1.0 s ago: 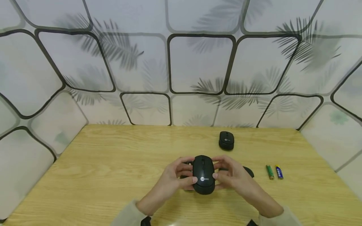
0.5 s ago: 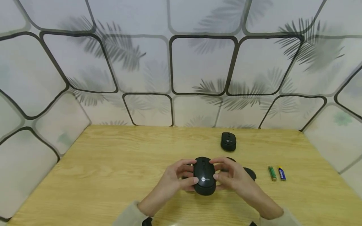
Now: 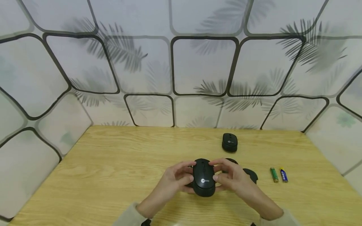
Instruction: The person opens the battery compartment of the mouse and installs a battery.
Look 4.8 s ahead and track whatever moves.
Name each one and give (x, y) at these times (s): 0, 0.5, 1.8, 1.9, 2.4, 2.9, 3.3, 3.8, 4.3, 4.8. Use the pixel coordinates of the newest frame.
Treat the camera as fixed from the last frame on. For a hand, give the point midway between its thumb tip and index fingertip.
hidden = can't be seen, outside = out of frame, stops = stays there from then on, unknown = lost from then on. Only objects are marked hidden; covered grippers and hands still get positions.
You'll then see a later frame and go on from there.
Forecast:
black battery cover: hidden hidden (203, 161) (203, 161) (205, 164) (206, 164) (205, 162) (205, 161) (206, 155) (207, 150)
right hand: (210, 168) (209, 168) (204, 165) (204, 164) (202, 166) (202, 166) (201, 164) (201, 163) (202, 157) (203, 151)

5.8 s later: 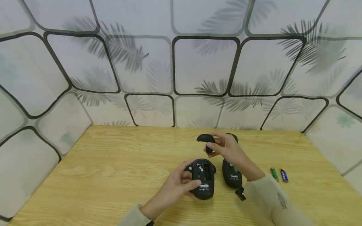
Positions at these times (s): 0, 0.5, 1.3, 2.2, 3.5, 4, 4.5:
black battery cover: (208, 139) (209, 132) (209, 132) (208, 140) (206, 143) stops
right hand: (205, 140) (207, 131) (208, 132) (210, 136) (229, 133) (241, 138) (250, 142)

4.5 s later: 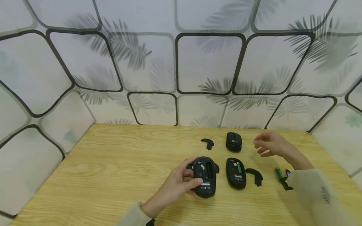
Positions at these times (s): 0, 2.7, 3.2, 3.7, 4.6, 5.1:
blue and yellow battery: (288, 172) (288, 172) (289, 166) (290, 163) (266, 150) (256, 149)

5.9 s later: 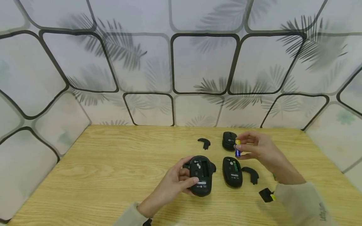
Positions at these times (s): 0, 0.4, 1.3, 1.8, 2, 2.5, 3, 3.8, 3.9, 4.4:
blue and yellow battery: (238, 149) (233, 151) (218, 158) (209, 163) (208, 163) (206, 168) stops
right hand: (235, 143) (229, 145) (217, 151) (209, 155) (208, 156) (206, 157) (207, 157) (199, 164) stops

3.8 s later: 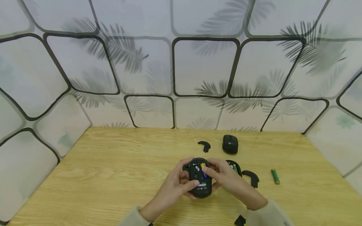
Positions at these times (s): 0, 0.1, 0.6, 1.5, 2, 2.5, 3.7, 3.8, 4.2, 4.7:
black wireless mouse: (200, 178) (200, 179) (201, 179) (192, 155) (188, 144) stops
blue and yellow battery: (205, 171) (204, 172) (205, 173) (195, 148) (192, 139) stops
left hand: (197, 169) (197, 169) (198, 170) (188, 147) (184, 139) stops
right hand: (199, 167) (199, 167) (199, 167) (194, 143) (192, 137) (192, 139) (194, 141) stops

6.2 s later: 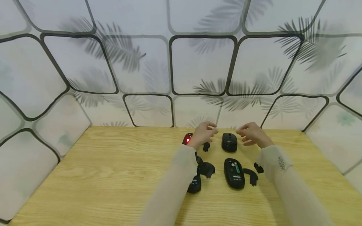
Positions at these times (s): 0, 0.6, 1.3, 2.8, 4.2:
black wireless mouse: (229, 142) (229, 142) (230, 142) (212, 139) (203, 173)
left hand: (217, 128) (227, 134) (226, 136) (207, 134) (197, 167)
right hand: (236, 132) (235, 137) (232, 138) (219, 133) (210, 167)

